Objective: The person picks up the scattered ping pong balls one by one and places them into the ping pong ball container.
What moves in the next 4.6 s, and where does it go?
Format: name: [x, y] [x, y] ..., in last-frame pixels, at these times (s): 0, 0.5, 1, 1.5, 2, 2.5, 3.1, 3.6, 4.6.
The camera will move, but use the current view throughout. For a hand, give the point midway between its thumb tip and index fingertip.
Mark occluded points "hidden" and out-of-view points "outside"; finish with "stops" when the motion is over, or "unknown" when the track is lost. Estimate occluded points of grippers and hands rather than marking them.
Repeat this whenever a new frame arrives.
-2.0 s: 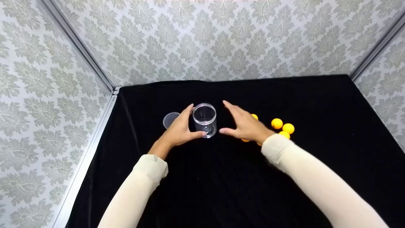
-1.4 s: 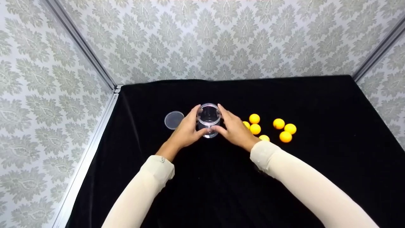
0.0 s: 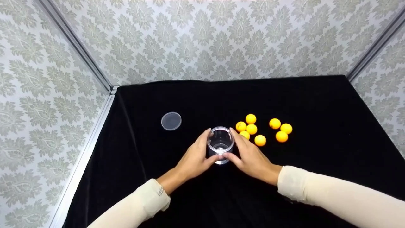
right hand: [223, 140] [223, 143] [224, 143] [242, 139] [255, 137] [254, 138] [255, 137] [256, 136] [254, 132]

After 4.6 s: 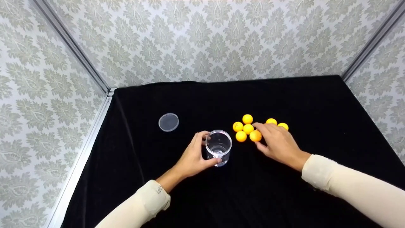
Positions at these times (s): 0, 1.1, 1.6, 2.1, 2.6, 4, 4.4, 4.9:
orange ping pong ball: [256, 136] [237, 136] [225, 142] [220, 143] [219, 143] [222, 157] stops
right hand: [251, 132] [233, 133] [220, 139] [216, 140] [214, 140] [231, 130] [241, 128] [256, 129]

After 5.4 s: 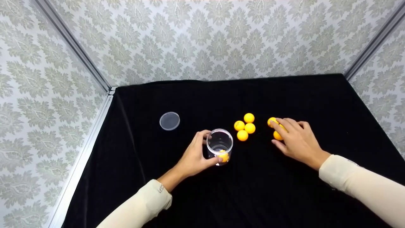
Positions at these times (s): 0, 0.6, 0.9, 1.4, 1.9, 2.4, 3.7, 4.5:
orange ping pong ball: [278, 135] [278, 135] [278, 136] [278, 135] [279, 133] [277, 129] [251, 137] [227, 136]
right hand: [268, 130] [272, 133] [272, 133] [272, 132] [274, 130] [271, 126] [246, 134] [222, 133]

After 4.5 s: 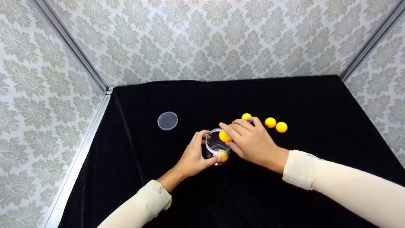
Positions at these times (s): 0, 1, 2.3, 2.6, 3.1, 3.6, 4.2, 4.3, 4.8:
orange ping pong ball: [225, 136] [213, 138] [212, 151] stops
right hand: [220, 132] [208, 135] [224, 120] [237, 114] [255, 108] [267, 111] [276, 115] [276, 116] [276, 120]

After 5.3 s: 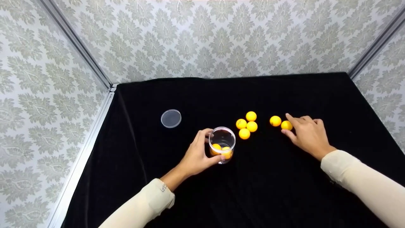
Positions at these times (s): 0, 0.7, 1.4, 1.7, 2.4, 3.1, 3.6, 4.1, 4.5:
orange ping pong ball: [287, 126] [287, 126] [287, 126] [287, 127] [288, 127] [275, 128] [261, 131] [242, 129] [232, 131]
right hand: [280, 121] [279, 123] [281, 124] [282, 125] [283, 126] [270, 126] [255, 129] [238, 128] [226, 129]

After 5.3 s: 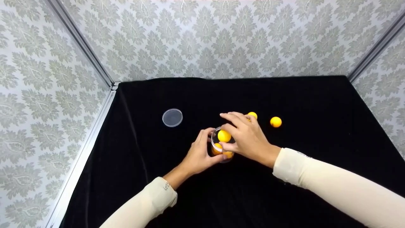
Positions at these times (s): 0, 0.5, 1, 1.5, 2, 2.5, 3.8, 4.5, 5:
right hand: [218, 134] [218, 134] [220, 132] [227, 126] [239, 114] [254, 106] [269, 111] [272, 117] [272, 120]

